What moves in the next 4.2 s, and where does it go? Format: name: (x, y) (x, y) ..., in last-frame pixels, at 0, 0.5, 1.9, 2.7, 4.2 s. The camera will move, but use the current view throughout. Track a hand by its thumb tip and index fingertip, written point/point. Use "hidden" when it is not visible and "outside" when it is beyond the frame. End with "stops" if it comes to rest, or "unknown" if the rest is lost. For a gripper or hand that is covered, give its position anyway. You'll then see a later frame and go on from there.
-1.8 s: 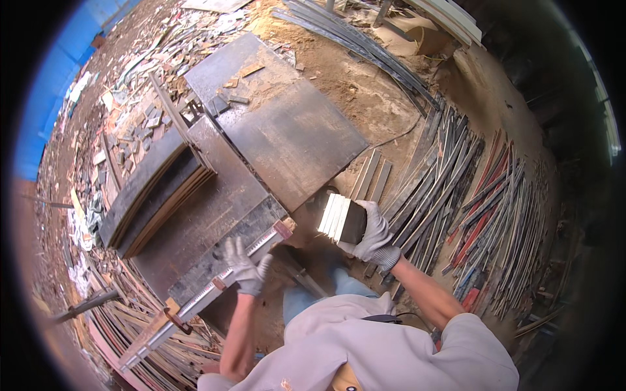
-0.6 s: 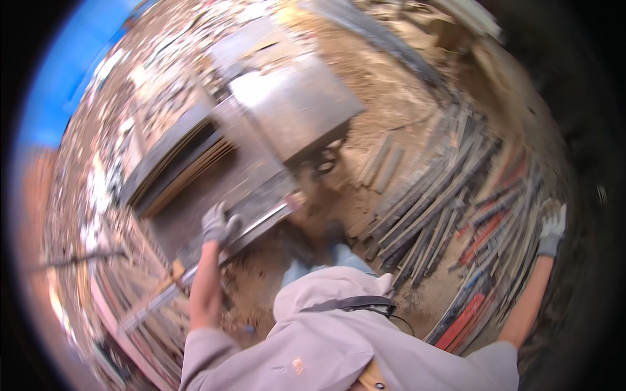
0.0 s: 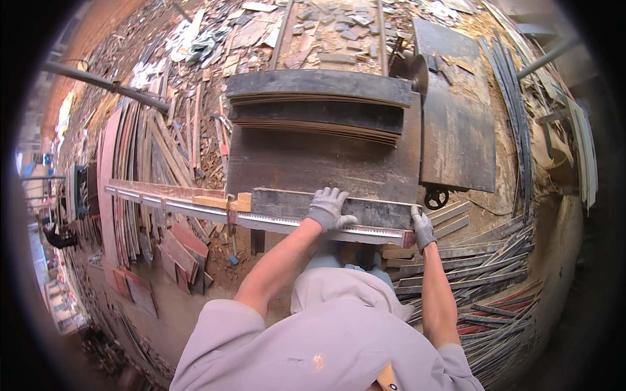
bundle of black plywood strips: (333, 208) (345, 211) (312, 141) (406, 181) (453, 207)
left hand: (354, 221)/(346, 194) (339, 217)/(354, 187) (314, 156)/(278, 137) (402, 169)/(418, 172) (471, 196)/(457, 180)
right hand: (415, 207)/(411, 213) (428, 201)/(427, 202) (410, 184)/(419, 152) (414, 281)/(451, 233) (427, 293)/(456, 252)

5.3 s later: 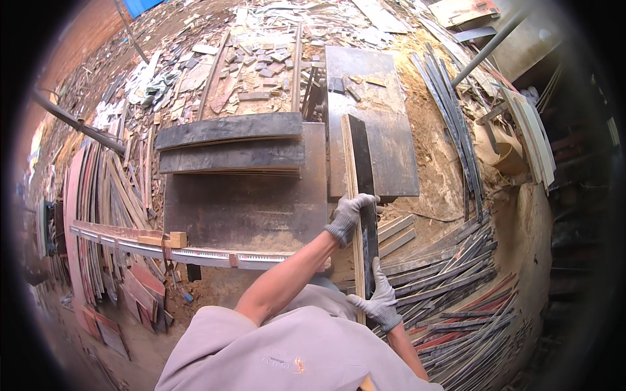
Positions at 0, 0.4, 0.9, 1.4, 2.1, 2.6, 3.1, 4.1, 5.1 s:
bundle of black plywood strips: (362, 200) (360, 206) (378, 218) (364, 198) (356, 184) (355, 179) (354, 177) (353, 177) (357, 169)
sliding saw table with ruler fence: (245, 198) (245, 198) (247, 198) (247, 224) (252, 219) stops
left hand: (369, 197)/(377, 201) (366, 196)/(376, 199) (291, 255)/(282, 256) (312, 248)/(304, 242) (339, 157)/(338, 168) (339, 152)/(337, 162) (337, 151)/(339, 160) (339, 145)/(339, 154) (361, 147)/(367, 153)
right hand: (347, 300)/(379, 258) (351, 297)/(380, 255) (380, 288)/(397, 250) (378, 265)/(386, 228) (371, 248)/(378, 211) (371, 242)/(377, 204) (369, 239)/(377, 201) (362, 234)/(372, 196) (355, 242)/(375, 203)

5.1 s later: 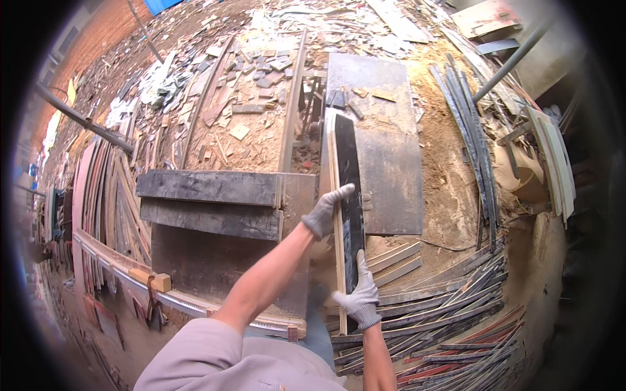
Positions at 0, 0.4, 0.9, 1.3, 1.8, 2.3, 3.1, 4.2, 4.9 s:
bundle of black plywood strips: (347, 210) (426, 229) (361, 239) (356, 231) (354, 223) (353, 219) (350, 215) (317, 292) (223, 270)
left hand: (354, 186)/(363, 190) (413, 247)/(419, 221) (368, 277)/(388, 272) (354, 240)/(353, 208) (348, 199)/(345, 208) (348, 194)/(340, 204) (346, 188)/(337, 198) (311, 295)/(310, 303) (199, 258)/(203, 268)
right hand: (336, 293)/(366, 250) (385, 315)/(420, 283) (373, 326)/(407, 293) (365, 316)/(398, 281) (363, 307)/(397, 272) (362, 302)/(394, 269) (352, 299)/(388, 267) (382, 337)/(394, 317) (279, 298)/(268, 266)

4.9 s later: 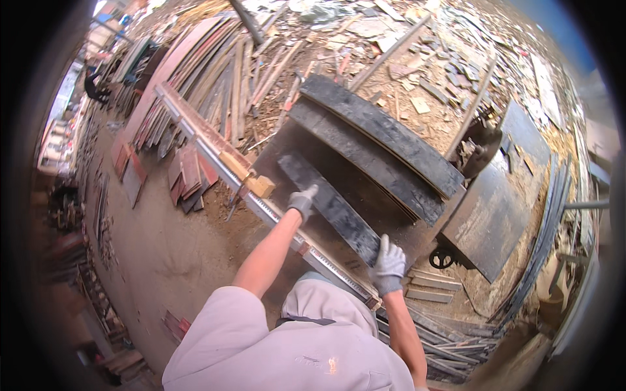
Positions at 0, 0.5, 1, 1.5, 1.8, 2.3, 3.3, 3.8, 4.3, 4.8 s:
bundle of black plywood strips: (331, 208) (315, 189) stops
bundle of black plywood strips: (367, 161) (369, 163) (379, 194) (448, 280) (455, 278) (460, 248) (464, 239) (462, 235) (464, 232) (464, 228)
left hand: (316, 185)/(307, 194) (354, 150)/(338, 156) (393, 218)/(382, 201) (467, 266)/(464, 267) (464, 264)/(467, 267) (463, 222)/(452, 225) (466, 211)/(456, 215) (464, 209)/(454, 212) (469, 206)/(458, 209) (471, 200)/(460, 201)
right hand: (372, 265)/(388, 235) (427, 217)/(447, 219) (391, 301)/(436, 260) (395, 340)/(425, 324) (405, 337)/(436, 328) (425, 308)/(458, 303) (431, 298)/(463, 293) (428, 296)/(461, 291) (429, 290)/(461, 287) (429, 282)/(461, 281)

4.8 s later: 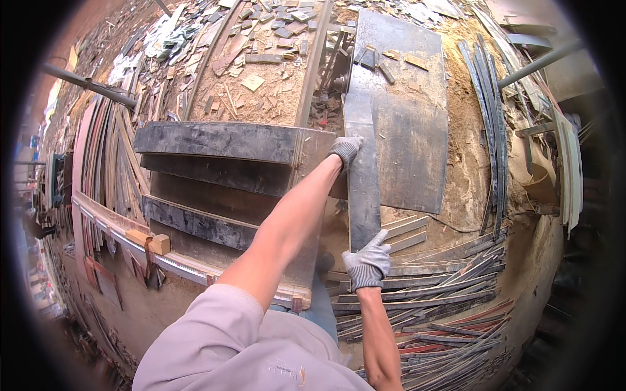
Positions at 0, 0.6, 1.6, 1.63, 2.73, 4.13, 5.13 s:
bundle of black plywood strips: (363, 173) (387, 193) (371, 203) (371, 202) (369, 185) (368, 187) (352, 210)
left hand: (361, 138)/(352, 145) (403, 202)/(406, 194) (368, 219)/(384, 199) (364, 209)/(374, 179) (364, 164)/(356, 173) (363, 167)/(355, 178) (347, 236)/(335, 231)
right hand: (349, 254)/(391, 232) (335, 290)/(378, 258) (364, 289)/(401, 271) (363, 288)/(401, 269) (363, 272)/(397, 255) (359, 276)/(392, 260) (369, 305)/(396, 284)

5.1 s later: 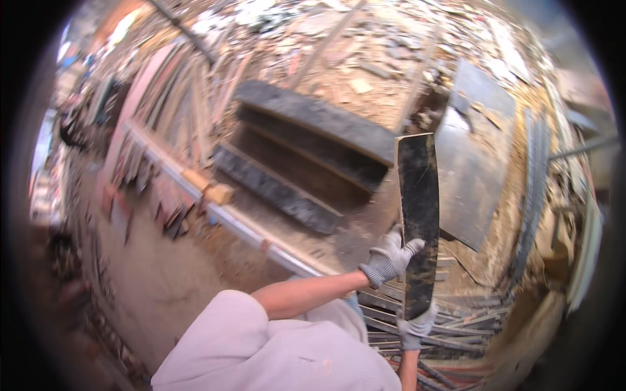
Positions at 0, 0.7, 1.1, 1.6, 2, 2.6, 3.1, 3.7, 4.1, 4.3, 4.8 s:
bundle of black plywood strips: (419, 223) (277, 193) (268, 189) stops
bundle of black plywood strips: (311, 149) (311, 149) (313, 148) (303, 162) (326, 191) (424, 227) (430, 239) (434, 239) (432, 230) (433, 226) (433, 219)
left hand: (422, 238)/(407, 234) (254, 175)/(238, 179) (313, 143)/(308, 151) (317, 158)/(308, 162) (286, 188)/(308, 171) (435, 235)/(436, 237) (437, 250)/(443, 242) (436, 250)/(445, 247) (433, 205)/(428, 211) (434, 199)/(424, 207) (433, 192)/(426, 200)
right hand: (401, 311)/(431, 297) (330, 220)/(352, 197) (380, 186)/(395, 186) (347, 226)/(375, 184) (359, 312)/(351, 282) (368, 323)/(417, 297) (368, 329)/(400, 311) (374, 326)/(405, 314) (402, 305)/(428, 299) (405, 299)/(431, 294) (405, 291)/(432, 287)

